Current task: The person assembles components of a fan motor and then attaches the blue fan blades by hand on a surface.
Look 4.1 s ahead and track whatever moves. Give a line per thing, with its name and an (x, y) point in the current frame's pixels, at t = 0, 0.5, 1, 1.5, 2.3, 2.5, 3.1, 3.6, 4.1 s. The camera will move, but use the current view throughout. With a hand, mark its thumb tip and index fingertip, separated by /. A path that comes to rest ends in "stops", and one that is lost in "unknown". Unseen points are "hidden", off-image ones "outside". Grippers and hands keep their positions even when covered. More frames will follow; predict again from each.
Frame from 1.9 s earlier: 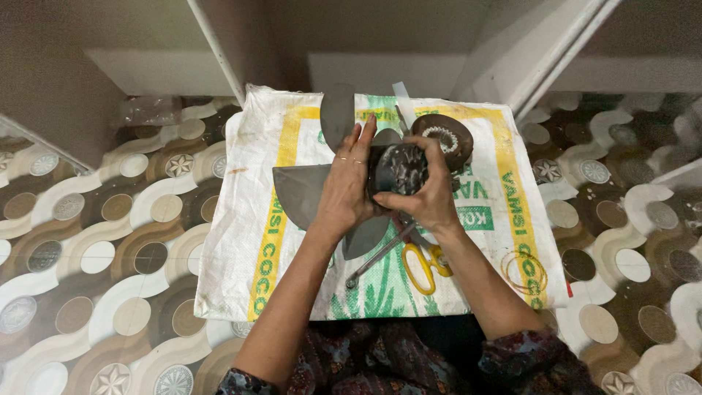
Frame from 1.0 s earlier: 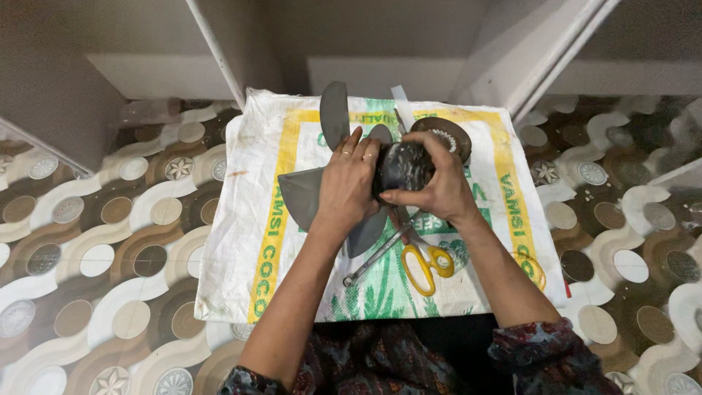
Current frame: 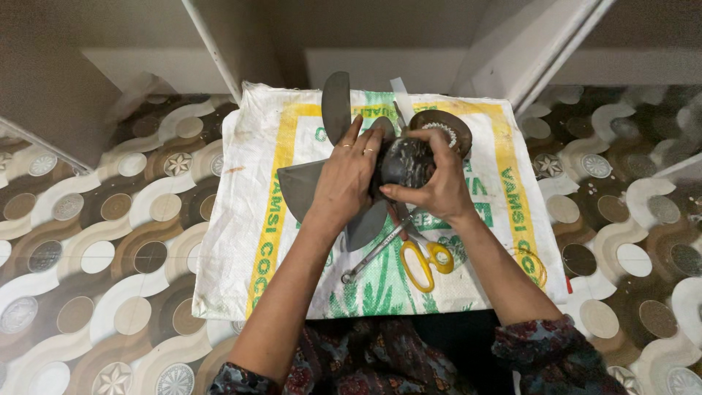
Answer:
black fan motor with blue blades: (380, 167) (375, 165) (371, 168) (371, 172) (376, 174) (375, 176) (370, 174) stops
left hand: (372, 188)/(380, 124) (353, 157)/(350, 111) (357, 126)/(342, 92) (370, 172)/(358, 121) (386, 155)/(357, 96) (386, 156)/(355, 83) (374, 155)/(356, 134) (370, 151)/(358, 137) (368, 153)/(359, 140)
right hand: (383, 190)/(408, 136) (398, 188)/(421, 136) (404, 192)/(415, 135) (392, 211)/(400, 151) (397, 170)/(408, 134) (409, 185)/(411, 128) (394, 210)/(405, 143) (416, 201)/(425, 198) (426, 200)/(423, 197)

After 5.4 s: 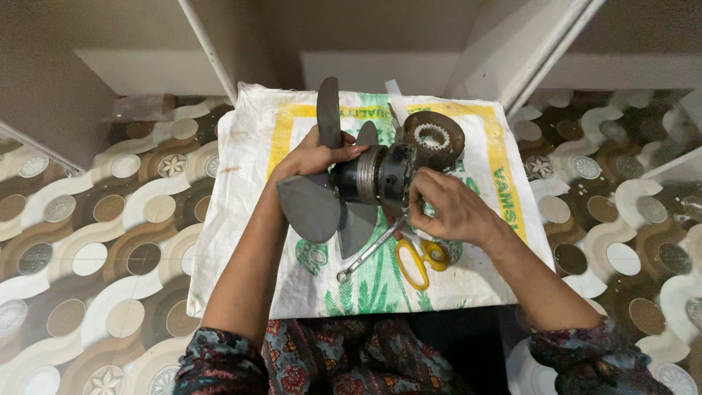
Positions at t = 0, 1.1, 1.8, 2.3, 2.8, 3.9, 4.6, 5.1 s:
black fan motor with blue blades: (358, 176) (364, 167) (345, 158) (353, 158) (354, 163) (349, 166) stops
left hand: (355, 153)/(353, 142) (368, 143)/(337, 73) (317, 86)/(311, 83) (368, 155)/(357, 123) (352, 192)/(373, 115) (348, 186)/(363, 140) stops
right hand: (413, 208)/(416, 199) (391, 197)/(390, 135) (359, 196)/(364, 134) (373, 185)/(376, 124) (373, 199)/(386, 108) (373, 204)/(376, 140) (364, 201)/(376, 141) (366, 200)/(377, 138)

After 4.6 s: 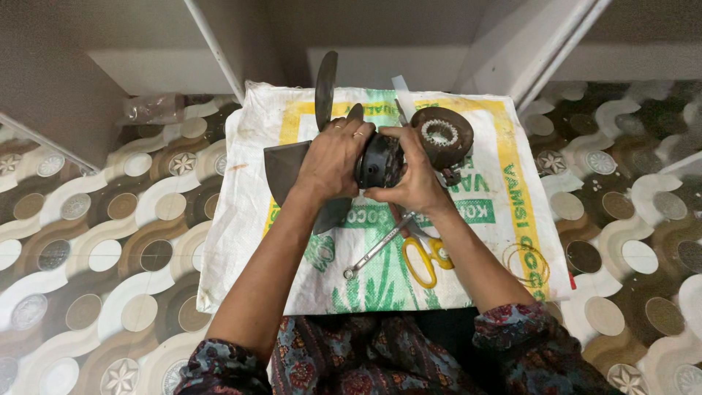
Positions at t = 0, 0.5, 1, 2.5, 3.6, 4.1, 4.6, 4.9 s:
left hand: (354, 185)/(369, 132) (354, 184)/(370, 133) (357, 190)/(386, 106) (346, 153)/(351, 126) (351, 155)/(354, 133) (351, 174)/(350, 136) (351, 155)/(353, 134) (347, 169)/(350, 133)

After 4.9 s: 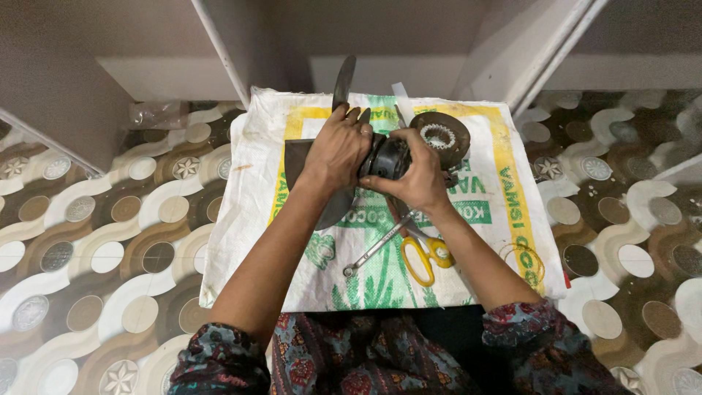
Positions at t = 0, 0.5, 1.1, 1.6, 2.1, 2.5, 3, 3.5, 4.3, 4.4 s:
black fan motor with blue blades: (358, 157) (350, 161) (360, 163) (360, 161) (357, 159) (358, 160) (363, 159) (369, 157) (386, 157) (388, 161)
left hand: (350, 171)/(353, 136) (346, 195)/(362, 126) (351, 184)/(373, 125) (354, 187)/(369, 126) (353, 190)/(369, 130) (357, 190)/(367, 127) (356, 184)/(375, 131) (362, 189)/(378, 136) (397, 201)/(382, 178) (390, 179)/(389, 169)
right hand: (365, 185)/(390, 142) (367, 198)/(385, 134) (374, 200)/(396, 137) (372, 195)/(393, 137) (373, 193)/(391, 137) (365, 197)/(397, 133) (370, 196)/(395, 138) (378, 195)/(402, 142) (398, 193)/(422, 145) (399, 198)/(426, 149)

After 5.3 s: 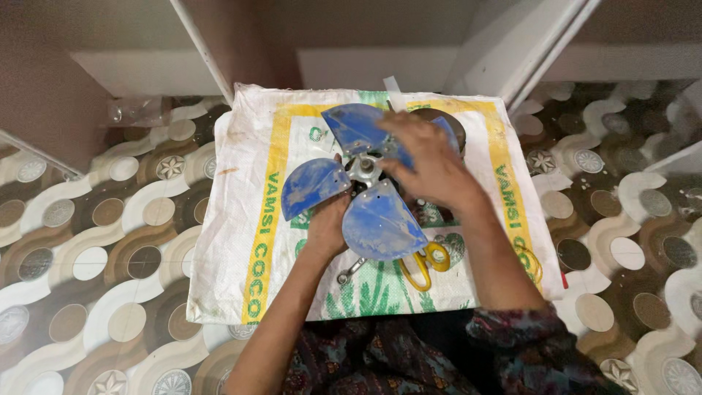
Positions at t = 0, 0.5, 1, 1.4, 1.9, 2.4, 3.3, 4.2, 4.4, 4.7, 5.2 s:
left hand: (367, 218)/(352, 180) (392, 204)/(371, 179) (389, 188)/(374, 173) (380, 183)/(369, 168) (386, 185)/(383, 170) (361, 191)/(356, 176) (357, 158)/(356, 139) (354, 155)/(359, 137) (364, 160)/(353, 142) (346, 155)/(355, 134) (359, 154)/(362, 134)
right hand: (379, 168)/(384, 128) (357, 180)/(381, 142) (343, 197)/(380, 166) (347, 186)/(384, 135) (346, 178)/(380, 128) (372, 159)/(392, 136) (383, 218)/(392, 199) (384, 180)/(401, 147) (375, 211)/(393, 167) (388, 187)/(410, 160) (383, 208)/(403, 195)

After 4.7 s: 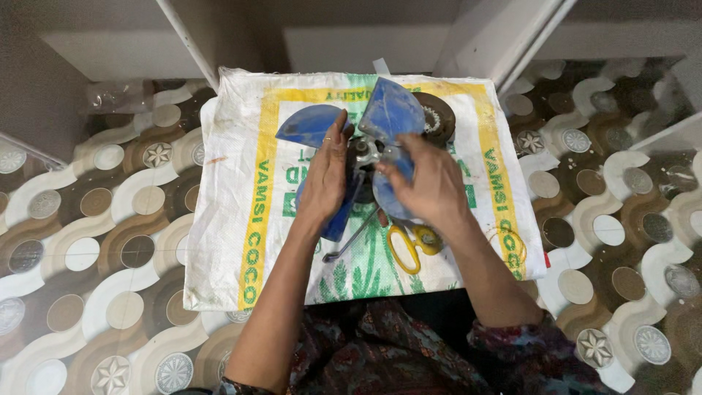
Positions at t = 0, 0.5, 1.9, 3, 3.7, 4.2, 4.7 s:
left hand: (335, 137)/(344, 116) (349, 137)/(352, 116) (345, 139)/(341, 115) (350, 139)/(341, 114) (359, 119)/(362, 97) (354, 101)/(358, 108) (342, 109)/(347, 98)
right hand: (380, 170)/(401, 142) (375, 192)/(395, 178) (399, 144)/(400, 122) (391, 181)/(391, 173) (373, 166)/(378, 137) (377, 141)/(389, 129) (362, 160)/(364, 150)

